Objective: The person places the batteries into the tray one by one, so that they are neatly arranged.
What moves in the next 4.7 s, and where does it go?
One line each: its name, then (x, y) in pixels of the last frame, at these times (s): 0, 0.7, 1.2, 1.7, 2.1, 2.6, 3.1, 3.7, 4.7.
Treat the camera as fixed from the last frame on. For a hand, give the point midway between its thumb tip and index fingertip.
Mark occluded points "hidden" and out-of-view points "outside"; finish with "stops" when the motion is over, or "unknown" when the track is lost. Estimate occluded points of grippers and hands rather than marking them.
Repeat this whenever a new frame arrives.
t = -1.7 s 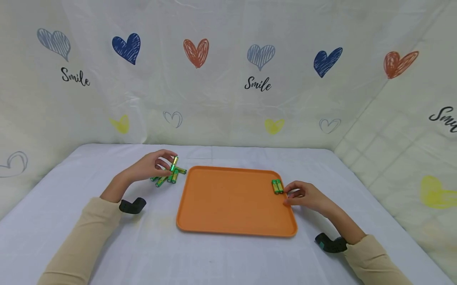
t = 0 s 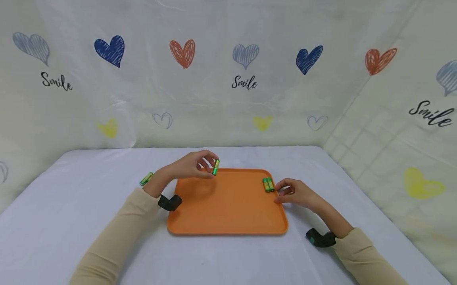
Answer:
green and yellow battery: (216, 167) (235, 173) (244, 175) (252, 178) (257, 181) (262, 184) stops
left hand: (222, 170) (242, 176) (250, 177) (258, 180) (264, 183) (268, 184) (270, 185) (266, 184) (245, 191)

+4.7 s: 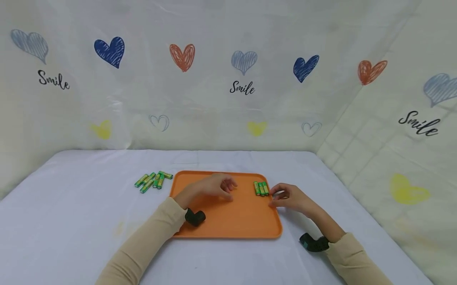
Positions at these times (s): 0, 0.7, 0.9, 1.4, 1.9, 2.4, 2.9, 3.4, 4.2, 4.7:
left hand: (241, 194) (224, 181) (216, 175) (190, 168) (165, 167) (154, 175) (149, 181) (148, 181) (147, 179) (147, 177)

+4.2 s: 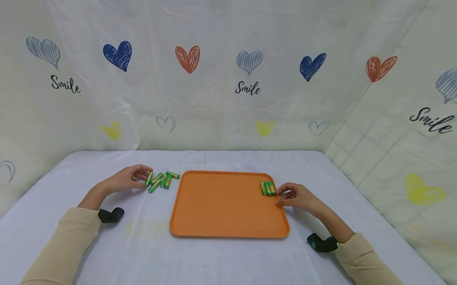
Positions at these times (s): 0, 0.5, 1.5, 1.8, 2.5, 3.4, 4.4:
green and yellow battery: (149, 178) (149, 177) (160, 174) (170, 175) (191, 173) (222, 176) (247, 183)
left hand: (155, 179) (155, 178) (166, 175) (175, 176) (196, 175) (228, 178) (252, 185)

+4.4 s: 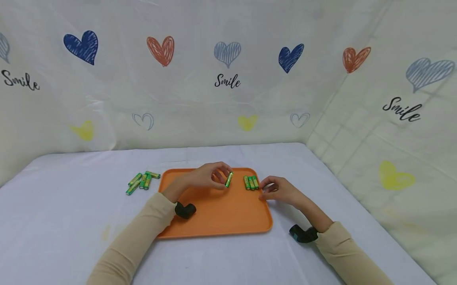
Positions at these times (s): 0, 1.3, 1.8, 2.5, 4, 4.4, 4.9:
green and yellow battery: (229, 180) (242, 182) stops
left hand: (235, 181) (248, 183) (250, 184) (246, 183) (220, 182) (209, 179) (189, 170)

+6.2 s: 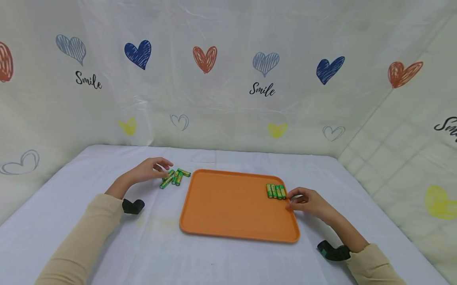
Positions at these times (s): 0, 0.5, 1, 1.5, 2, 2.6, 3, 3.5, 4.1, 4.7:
green and yellow battery: (169, 174) (169, 174) (168, 176) (167, 176) (166, 175) (167, 170) (173, 167) (182, 169) (198, 168) (212, 171)
left hand: (175, 171) (174, 175) (173, 176) (172, 177) (172, 177) (173, 172) (178, 169) (187, 170) (204, 170) (218, 173)

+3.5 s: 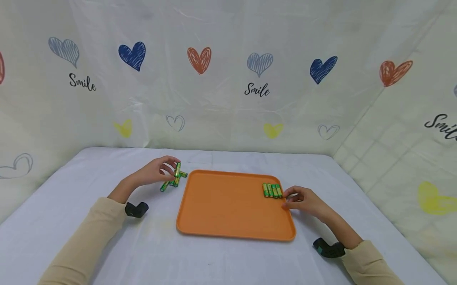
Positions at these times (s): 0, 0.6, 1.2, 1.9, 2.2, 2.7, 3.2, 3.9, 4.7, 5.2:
green and yellow battery: (178, 169) (194, 169) (208, 172) (227, 174) (235, 175) (244, 179) (252, 184) (257, 187) (262, 188) (262, 189)
left hand: (183, 171) (200, 171) (214, 173) (233, 177) (241, 176) (250, 182) (257, 186) (262, 190) (269, 191) (268, 191)

